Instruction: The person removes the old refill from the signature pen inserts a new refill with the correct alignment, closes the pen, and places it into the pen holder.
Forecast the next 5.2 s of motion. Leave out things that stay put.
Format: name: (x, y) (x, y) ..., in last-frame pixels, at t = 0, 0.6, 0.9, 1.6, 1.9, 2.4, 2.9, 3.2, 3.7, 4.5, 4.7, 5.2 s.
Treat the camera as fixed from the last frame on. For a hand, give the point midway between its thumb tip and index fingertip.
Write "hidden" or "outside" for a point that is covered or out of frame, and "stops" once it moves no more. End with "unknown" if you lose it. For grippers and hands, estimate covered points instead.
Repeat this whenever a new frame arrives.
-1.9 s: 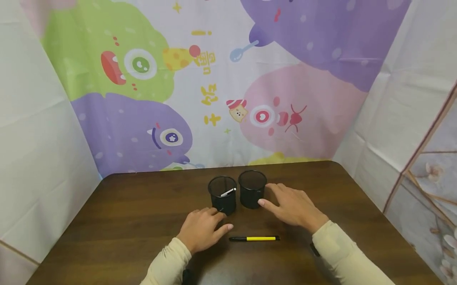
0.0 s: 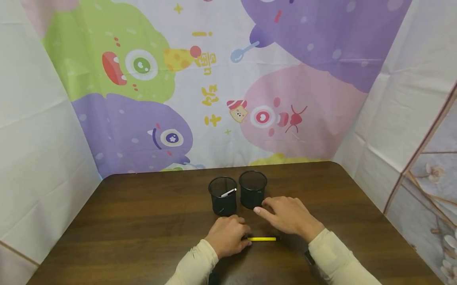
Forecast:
yellow pen barrel: (262, 239) (263, 239) (263, 244) (254, 233) (240, 220) (227, 211) (228, 210) (230, 207) (236, 206) (237, 215) (238, 215) (243, 212)
black pen grip section: (245, 238) hidden hidden hidden hidden (242, 220) (240, 221) (235, 221) (227, 217) (223, 218) (223, 218) (224, 214)
left hand: (247, 234) (250, 235) (247, 234) (243, 226) (239, 220) (233, 211) (232, 212) (231, 211) (232, 209) (234, 212) (234, 212) (229, 210)
right hand: (255, 205) (255, 206) (252, 207) (254, 206) (252, 203) (248, 206) (243, 210) (242, 209) (242, 203) (242, 208) (243, 210) (251, 207)

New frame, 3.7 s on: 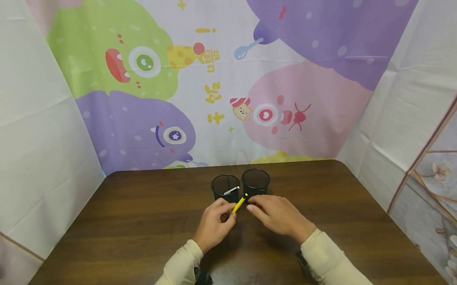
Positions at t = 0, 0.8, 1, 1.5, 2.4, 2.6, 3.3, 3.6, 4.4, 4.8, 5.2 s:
yellow pen barrel: (239, 204) (240, 213) (241, 213) (246, 210) (248, 210) (251, 209) (251, 206) (251, 206) (256, 206) (256, 206) (247, 207)
black pen grip section: (230, 215) (226, 216) (226, 216) (227, 212) (230, 212) (232, 211) (236, 206) stops
right hand: (245, 202) (244, 206) (246, 208) (254, 205) (251, 207) (254, 207) (251, 205) (252, 204) (253, 205) (252, 205) (246, 205)

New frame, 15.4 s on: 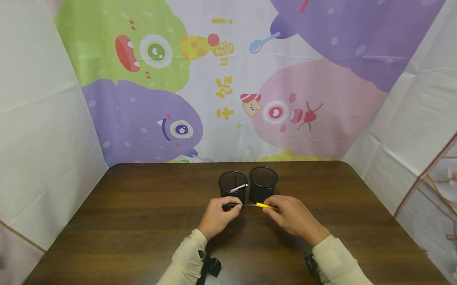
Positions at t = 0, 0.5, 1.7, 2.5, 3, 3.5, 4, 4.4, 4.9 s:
yellow pen barrel: (266, 206) (267, 205) (270, 211) (268, 215) (272, 214) stops
right hand: (260, 206) (262, 206) (267, 212) (269, 213) (264, 209) (259, 205) (255, 205) (250, 204) (248, 203)

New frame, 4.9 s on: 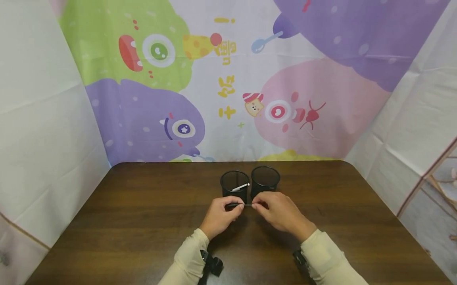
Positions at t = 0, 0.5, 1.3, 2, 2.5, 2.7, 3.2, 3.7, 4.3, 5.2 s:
right hand: (250, 202) (255, 202) (263, 201) (259, 206) (254, 206) (252, 206) (252, 202) (252, 188) (257, 171) (253, 178)

